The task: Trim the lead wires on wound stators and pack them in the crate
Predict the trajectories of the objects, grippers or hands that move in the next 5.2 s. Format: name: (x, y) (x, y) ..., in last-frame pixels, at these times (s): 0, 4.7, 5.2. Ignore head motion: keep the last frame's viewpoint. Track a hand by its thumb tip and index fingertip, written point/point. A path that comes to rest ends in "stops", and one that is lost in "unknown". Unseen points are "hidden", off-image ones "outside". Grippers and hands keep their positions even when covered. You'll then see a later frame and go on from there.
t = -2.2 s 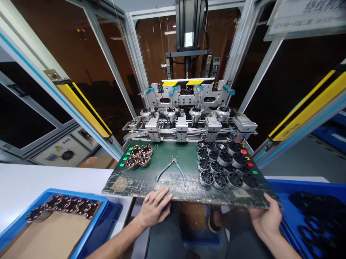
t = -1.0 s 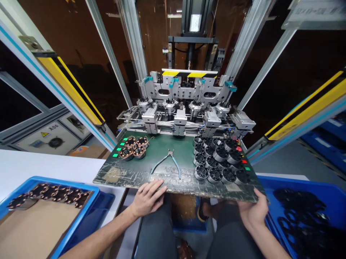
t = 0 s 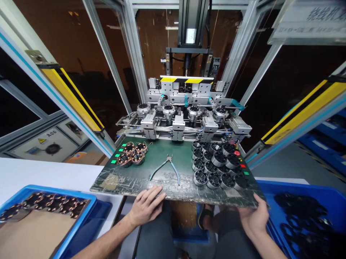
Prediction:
left hand: (161, 202)/(165, 195) (173, 180)/(169, 166) (182, 184)/(182, 171)
right hand: (253, 194)/(249, 188) (257, 234)/(279, 214) (249, 199)/(253, 201)

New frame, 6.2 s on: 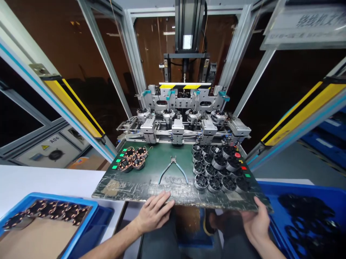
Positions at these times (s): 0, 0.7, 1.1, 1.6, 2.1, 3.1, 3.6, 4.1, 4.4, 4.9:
right hand: (254, 196)/(249, 191) (251, 194)/(248, 191) (248, 193)/(246, 193) stops

